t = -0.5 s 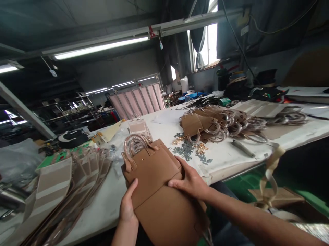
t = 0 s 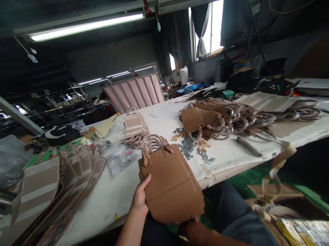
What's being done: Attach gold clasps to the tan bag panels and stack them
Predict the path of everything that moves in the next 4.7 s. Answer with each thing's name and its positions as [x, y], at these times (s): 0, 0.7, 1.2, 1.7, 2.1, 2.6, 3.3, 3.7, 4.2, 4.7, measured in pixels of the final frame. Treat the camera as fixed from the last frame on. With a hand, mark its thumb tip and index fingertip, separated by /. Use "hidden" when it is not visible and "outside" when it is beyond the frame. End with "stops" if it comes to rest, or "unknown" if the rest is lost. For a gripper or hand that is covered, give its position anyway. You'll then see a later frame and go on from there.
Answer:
stack of tan bag panels: [170, 184] [170, 182] [171, 179] [172, 184] [165, 190] [164, 191] [163, 193] [163, 192] stops
small gold strap clasp: hidden hidden [200, 149] [191, 152] [158, 169] [157, 170] [151, 177] stops
left hand: [153, 177]/[156, 173] [154, 175]/[152, 175] [153, 177]/[145, 172] [154, 173]/[153, 170] [153, 175]/[151, 177] [145, 175]/[141, 174] [147, 176]/[149, 177] [145, 177]/[149, 179] [146, 177]/[150, 179] [147, 175]/[152, 177]
right hand: outside/[178, 245] [192, 172]/[190, 172] [202, 150]/[200, 150] [191, 154]/[193, 155] [158, 171]/[158, 172] [158, 171]/[158, 171] [150, 179]/[153, 179] [154, 179]/[153, 175] [152, 181]/[149, 180] [153, 180]/[151, 181]

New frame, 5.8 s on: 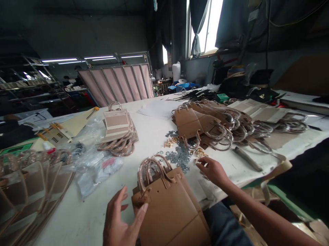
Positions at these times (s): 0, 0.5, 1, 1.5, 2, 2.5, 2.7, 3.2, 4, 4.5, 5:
stack of tan bag panels: [170, 208] [174, 215] [169, 226] [171, 225] [173, 222] [174, 218] [174, 218] [176, 219] [176, 222] [176, 219] [177, 218]
small gold strap clasp: [197, 161] [195, 160] [166, 198] [175, 185] [178, 182] stops
left hand: [143, 204]/[124, 189] [161, 190]/[165, 177] [175, 181]/[173, 184] [169, 179]/[167, 176] [169, 186]/[166, 177] [171, 184]/[170, 180] [177, 182]/[173, 180] [182, 185]/[174, 179] [175, 186]/[175, 182] stops
right hand: [198, 164]/[198, 164] [197, 162]/[198, 161] [170, 204]/[171, 208] [181, 187]/[180, 192] [181, 185]/[183, 189] [184, 186]/[183, 189] [183, 186]/[182, 189] [187, 188]/[181, 181] [188, 190]/[183, 189] [186, 187]/[183, 189] [184, 186]/[183, 183]

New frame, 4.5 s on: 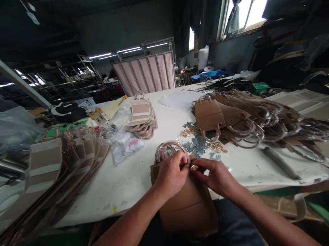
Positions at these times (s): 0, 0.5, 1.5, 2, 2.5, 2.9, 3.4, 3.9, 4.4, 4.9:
stack of tan bag panels: [184, 196] [184, 196] [182, 187] stops
gold twist lock: hidden hidden hidden [183, 134] [183, 153] [175, 192] [182, 209] [185, 212] stops
left hand: [184, 166]/[184, 166] [184, 166]/[185, 165] [168, 170]/[169, 160] unknown
right hand: [195, 171]/[192, 172] [193, 169]/[193, 166] [194, 155]/[194, 152] [185, 137]/[185, 137] [181, 153]/[184, 159] [179, 197]/[180, 197] [187, 212]/[189, 215] [190, 216]/[190, 222] [188, 208]/[187, 210] [189, 207]/[187, 216]

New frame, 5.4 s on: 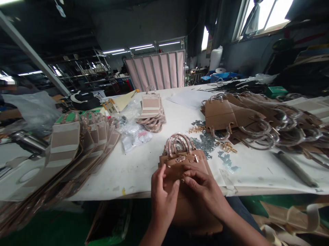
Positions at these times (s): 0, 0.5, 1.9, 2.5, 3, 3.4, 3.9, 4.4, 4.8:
stack of tan bag panels: [188, 183] [187, 184] [194, 187] [197, 188] [197, 189] stops
small gold strap clasp: [169, 166] hidden hidden [179, 166] stops
gold twist lock: [183, 180] [173, 179] [194, 164] [191, 163] [193, 164] [192, 164] [192, 164] [191, 165] [190, 165]
left hand: [175, 181]/[165, 166] [172, 169]/[166, 159] unknown
right hand: [186, 177]/[185, 177] [170, 186]/[166, 184] [197, 167]/[194, 165] [194, 165]/[190, 164] [196, 166]/[193, 166] [195, 166]/[195, 170] [197, 166]/[194, 168] [194, 166]/[195, 171] [193, 167]/[194, 170]

